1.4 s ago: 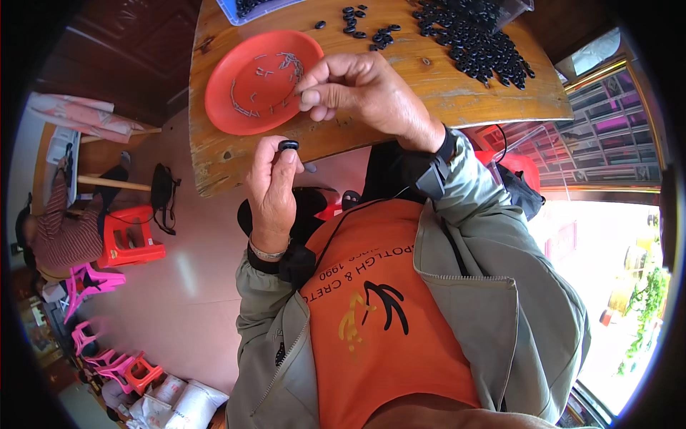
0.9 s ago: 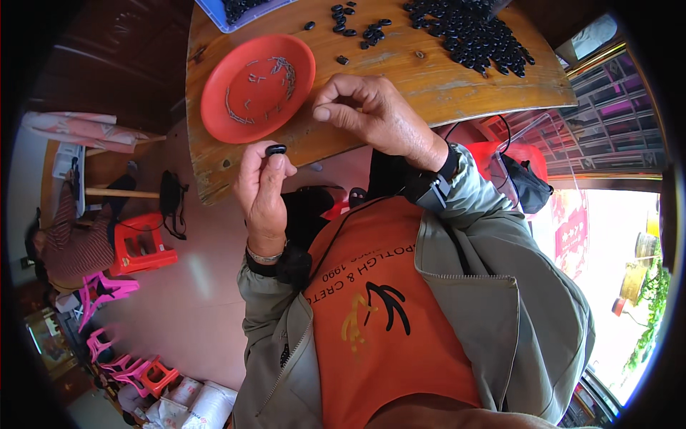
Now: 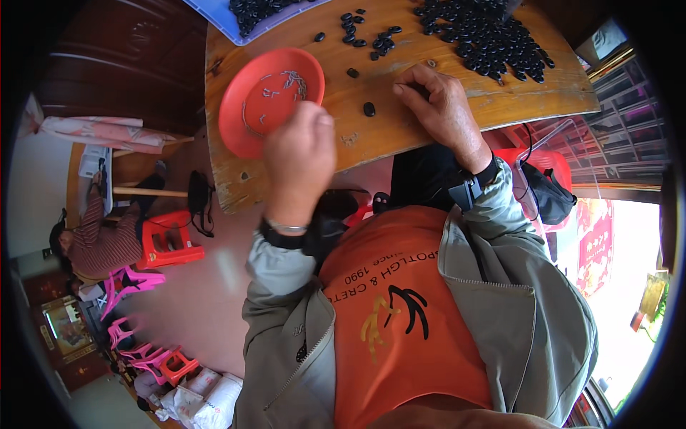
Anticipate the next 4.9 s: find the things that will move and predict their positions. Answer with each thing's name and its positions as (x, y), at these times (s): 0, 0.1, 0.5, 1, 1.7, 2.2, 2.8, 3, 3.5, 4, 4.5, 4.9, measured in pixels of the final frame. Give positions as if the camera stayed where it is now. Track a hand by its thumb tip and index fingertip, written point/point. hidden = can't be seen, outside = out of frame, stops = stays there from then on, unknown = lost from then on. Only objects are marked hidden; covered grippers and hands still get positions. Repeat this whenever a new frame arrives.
small black plastic piece: (353, 73) (353, 73) (353, 73) hidden hidden (359, 108) (343, 136) (339, 141) (338, 152) (331, 156) (339, 161) (341, 163)
small metal pin: hidden hidden hidden hidden hidden (366, 111) (357, 126) (354, 131) (346, 145) (345, 150) (347, 157) (347, 159)
left hand: (321, 115)/(317, 118) (266, 116)/(266, 119) (282, 88)/(274, 84) (344, 67)/(336, 57) (344, 73)/(338, 67) (351, 103)/(346, 100) (348, 143)/(344, 140) (343, 147)/(339, 143) (338, 156)/(337, 156) (332, 159)/(329, 161) (341, 168)/(334, 169) (343, 169)/(337, 172)
right hand: (399, 90)/(405, 85) (399, 91)/(405, 85) (397, 90)/(404, 87) (392, 97)/(399, 90) (391, 97)/(397, 94) (377, 120)/(379, 113) (359, 141)/(358, 142) (355, 146)/(354, 145) (355, 143)/(346, 147) (355, 150)/(354, 147) (358, 156)/(359, 150) (359, 163)/(359, 156)

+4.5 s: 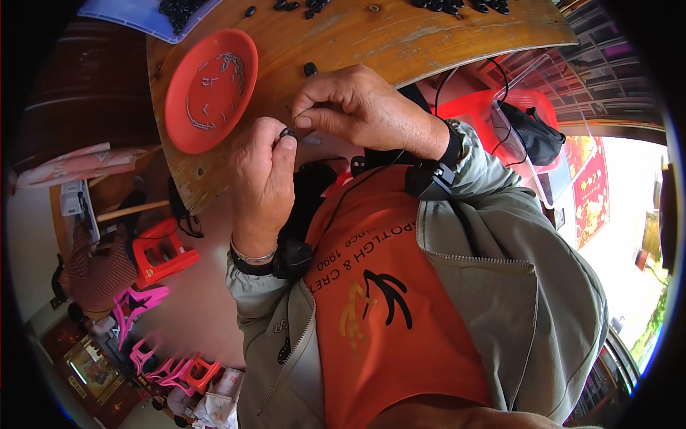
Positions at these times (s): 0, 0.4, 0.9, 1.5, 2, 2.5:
black oval plastic cap: (310, 69) (310, 69) (310, 69) (312, 76) (315, 83) (280, 119)
small black plastic piece: (286, 133) (289, 135) (280, 139) (270, 144) (267, 142) (265, 142)
small metal pin: (292, 127) (293, 128) (284, 133) (275, 138) stops
left hand: (289, 140)/(282, 143) (291, 141)/(286, 145) (292, 151)/(289, 154) (270, 148)/(273, 152) (267, 147)/(269, 148) (266, 144)/(270, 146)
right hand: (304, 122)/(304, 116) (307, 130)/(306, 122) (300, 151)/(306, 140) (314, 69)/(308, 58) (326, 88)/(309, 77) (293, 117)/(279, 111)

